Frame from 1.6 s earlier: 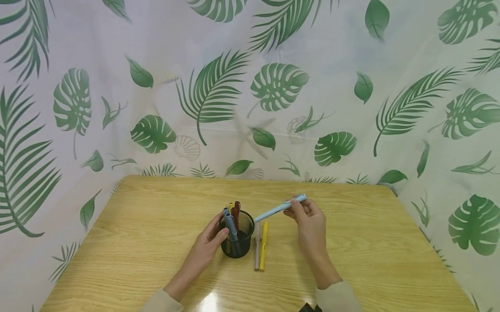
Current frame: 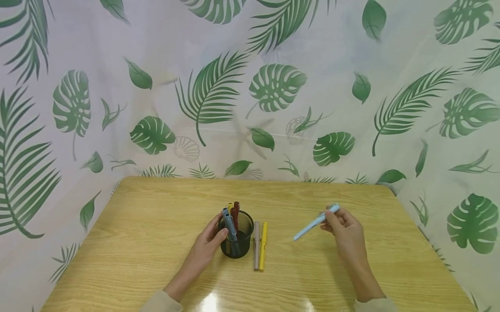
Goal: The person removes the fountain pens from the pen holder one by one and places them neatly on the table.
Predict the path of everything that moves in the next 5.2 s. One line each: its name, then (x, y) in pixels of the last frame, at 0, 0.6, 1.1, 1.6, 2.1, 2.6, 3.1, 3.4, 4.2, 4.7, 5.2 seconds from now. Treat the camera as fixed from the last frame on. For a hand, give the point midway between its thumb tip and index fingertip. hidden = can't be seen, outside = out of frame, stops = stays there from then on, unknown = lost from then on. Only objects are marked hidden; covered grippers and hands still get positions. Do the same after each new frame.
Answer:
light blue fountain pen: (316, 222) (309, 229) (301, 236) (295, 239) (287, 243) (278, 247) (275, 249) (274, 249) (266, 253) stops
right hand: (326, 204) (316, 210) (308, 214) (301, 218) (294, 221) (286, 223) (283, 223) (282, 223) (281, 221) (271, 215) (260, 210)

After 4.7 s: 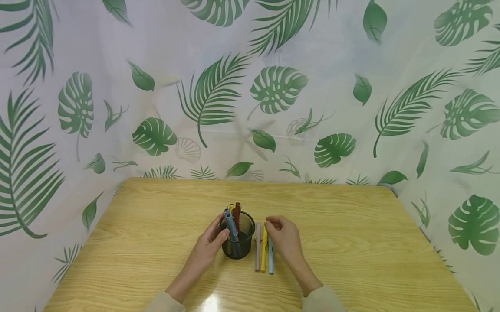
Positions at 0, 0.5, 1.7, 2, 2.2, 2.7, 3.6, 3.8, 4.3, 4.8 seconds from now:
dark red fountain pen: (237, 218) (237, 218) (238, 217) (239, 221) (244, 218) (259, 211) (272, 206) (276, 206) (291, 206) (307, 210)
right hand: (272, 216) (261, 211) (245, 205) (247, 204) (255, 200) (273, 195) (289, 193) (293, 193) (307, 192) (322, 196)

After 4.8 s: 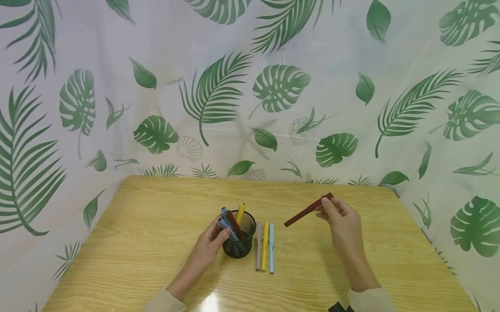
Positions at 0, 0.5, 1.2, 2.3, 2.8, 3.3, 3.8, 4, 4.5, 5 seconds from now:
dark red fountain pen: (309, 210) (318, 215) (318, 224) (309, 239) (302, 243) (297, 248) (288, 249) (286, 249) (283, 249) (280, 256)
right hand: (323, 195) (331, 199) (329, 205) (316, 215) (308, 218) (302, 221) (294, 222) (292, 222) stops

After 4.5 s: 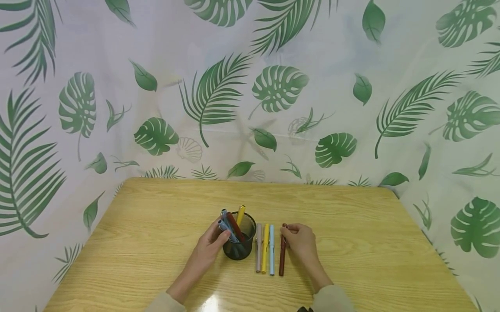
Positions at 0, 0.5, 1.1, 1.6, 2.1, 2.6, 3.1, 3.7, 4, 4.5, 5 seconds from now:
yellow fountain pen: (240, 218) (240, 218) (240, 218) (240, 218) (240, 218) (240, 218) (251, 214) (265, 209) (273, 208) (297, 210) (314, 215)
right hand: (288, 223) (290, 223) (282, 216) (268, 210) (254, 207) (246, 208) (262, 199) (281, 193) (289, 193) (311, 193) (324, 195)

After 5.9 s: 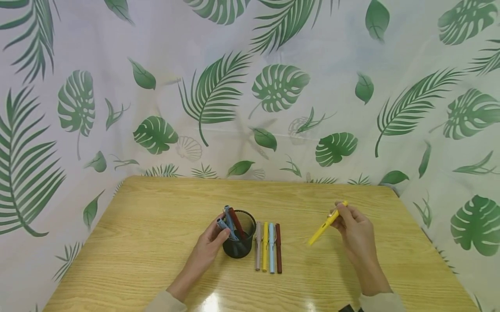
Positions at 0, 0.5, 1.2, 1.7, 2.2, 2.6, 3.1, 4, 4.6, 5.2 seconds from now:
yellow fountain pen: (328, 223) (325, 229) (318, 235) (314, 239) (311, 242) (304, 245) (295, 250) (292, 250) (290, 251) (286, 257)
right hand: (335, 200) (329, 206) (322, 212) (318, 215) (315, 216) (310, 217) (300, 219) (295, 220) stops

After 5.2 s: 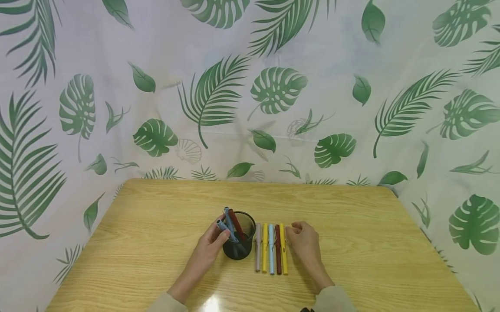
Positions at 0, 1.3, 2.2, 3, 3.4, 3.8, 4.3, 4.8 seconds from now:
dark red fountain pen: (237, 225) (237, 225) (237, 221) (255, 215) (264, 212) (279, 209) (306, 214) (328, 222)
right hand: (294, 221) (257, 205) (243, 208) (270, 201) (282, 200) (296, 197) (320, 199) (339, 205)

